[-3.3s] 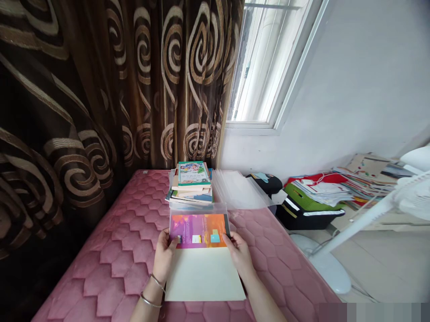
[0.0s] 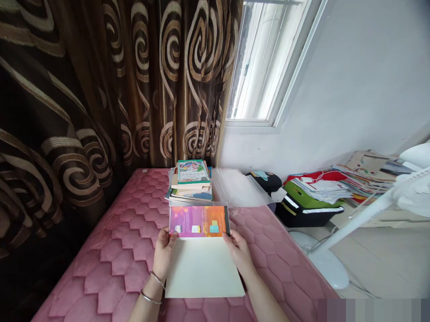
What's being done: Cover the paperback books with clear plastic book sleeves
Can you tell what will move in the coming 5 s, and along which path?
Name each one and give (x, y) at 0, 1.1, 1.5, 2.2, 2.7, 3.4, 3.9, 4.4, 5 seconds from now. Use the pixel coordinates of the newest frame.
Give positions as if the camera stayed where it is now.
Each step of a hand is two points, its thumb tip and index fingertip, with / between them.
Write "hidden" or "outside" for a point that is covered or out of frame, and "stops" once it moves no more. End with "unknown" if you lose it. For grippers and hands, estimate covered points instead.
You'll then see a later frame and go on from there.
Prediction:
orange and purple paperback book: (202, 251) (202, 250) (202, 250) (201, 250) (201, 251) (201, 250) (202, 250) (202, 249) (202, 281)
clear plastic book sleeve: (198, 220) (199, 219) (199, 219) (198, 219) (199, 220) (198, 219) (200, 218) (200, 219) (197, 232)
left hand: (178, 232)/(176, 231) (177, 231)/(176, 231) (177, 231)/(178, 231) (177, 231)/(178, 235) (176, 232)/(178, 233) (176, 231)/(177, 235) (172, 243)/(164, 233) (207, 293)/(216, 280) outside
right hand: (223, 234)/(221, 235) (223, 232)/(224, 241) (224, 234)/(221, 237) (223, 233)/(221, 235) (223, 232)/(220, 233) (224, 235)/(220, 233) (224, 231)/(222, 234) (224, 231)/(224, 236) (221, 241)/(229, 254)

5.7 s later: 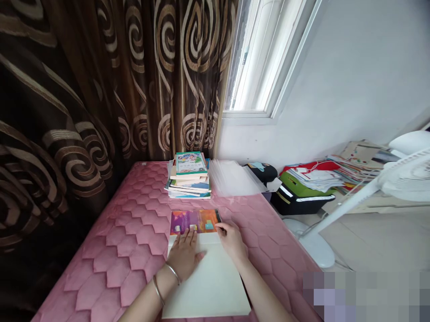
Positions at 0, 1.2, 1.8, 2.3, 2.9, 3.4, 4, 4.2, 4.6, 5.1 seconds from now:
orange and purple paperback book: (203, 261) (201, 260) (202, 260) (200, 259) (200, 256) stops
left hand: (203, 252)/(197, 233) (197, 228)/(188, 210) (190, 224)/(188, 210) (195, 229)/(195, 214) (180, 224)/(175, 211) (195, 230)/(196, 211) (180, 225)/(178, 214) (178, 245)/(177, 230) (177, 246)/(175, 234) (177, 247)/(175, 234)
right hand: (220, 227)/(214, 224) (194, 219)/(201, 209) (206, 219)/(213, 210) (186, 223)/(191, 212) (207, 219)/(213, 210) (187, 220)/(190, 210) (204, 220)/(212, 210) (202, 222)/(209, 210) (169, 230)/(176, 224) (168, 211)/(178, 213)

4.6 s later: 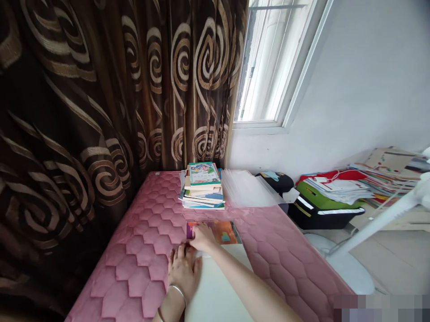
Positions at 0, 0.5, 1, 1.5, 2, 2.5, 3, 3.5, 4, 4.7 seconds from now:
left hand: (195, 258)/(192, 244) (195, 258)/(192, 245) (195, 258)/(192, 247) (195, 258)/(191, 247) (195, 258)/(191, 248) (195, 258)/(191, 247) (197, 258)/(196, 245) (247, 257)/(239, 243) stops
right hand: (185, 241)/(192, 235) (183, 221)/(193, 223) (188, 244)/(193, 240) (184, 222)/(191, 223) (189, 245)/(190, 240) (188, 220)/(192, 218) (235, 247)/(229, 242) (241, 241)/(239, 242) (230, 219)/(235, 221) (231, 226)/(238, 226)

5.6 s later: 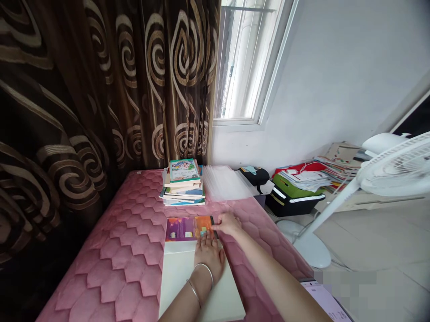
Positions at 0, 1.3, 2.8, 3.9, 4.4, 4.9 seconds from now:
orange and purple paperback book: (197, 266) (196, 265) (198, 265) (201, 243) stops
clear plastic book sleeve: (190, 228) (191, 228) (190, 228) (224, 240) (224, 239) (226, 233)
left hand: (222, 248)/(215, 236) (192, 234)/(191, 218) (186, 259)/(190, 244) (168, 254)/(176, 256) (170, 252)/(182, 249) (225, 265)/(215, 239)
right hand: (212, 226)/(218, 225) (182, 226)/(182, 218) (189, 224)/(193, 219) (228, 237)/(240, 244) (229, 235)/(236, 244) (237, 225)/(224, 233)

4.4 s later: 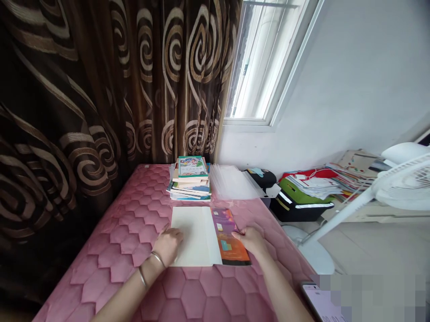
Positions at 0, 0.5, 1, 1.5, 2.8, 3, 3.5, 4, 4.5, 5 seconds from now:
orange and purple paperback book: (207, 236) (207, 234) (192, 236) stops
clear plastic book sleeve: (229, 235) (231, 230) (208, 230) (187, 233) stops
left hand: (176, 242)/(187, 241) (229, 259)/(219, 235) (214, 260)/(213, 241) (196, 276)/(194, 268) (183, 231)/(186, 224) (184, 226)/(185, 224) (188, 214)/(186, 206) (179, 219)/(177, 208) (195, 238)/(192, 224) (174, 251)/(176, 233)
right hand: (234, 232)/(240, 242) (243, 223)/(230, 229) (207, 229)/(200, 219) (182, 245)/(186, 229) (185, 229)/(183, 217) (191, 216)/(192, 206) (192, 216)/(193, 206) (182, 236)/(184, 222) (198, 247)/(196, 230) (181, 242)/(180, 228)

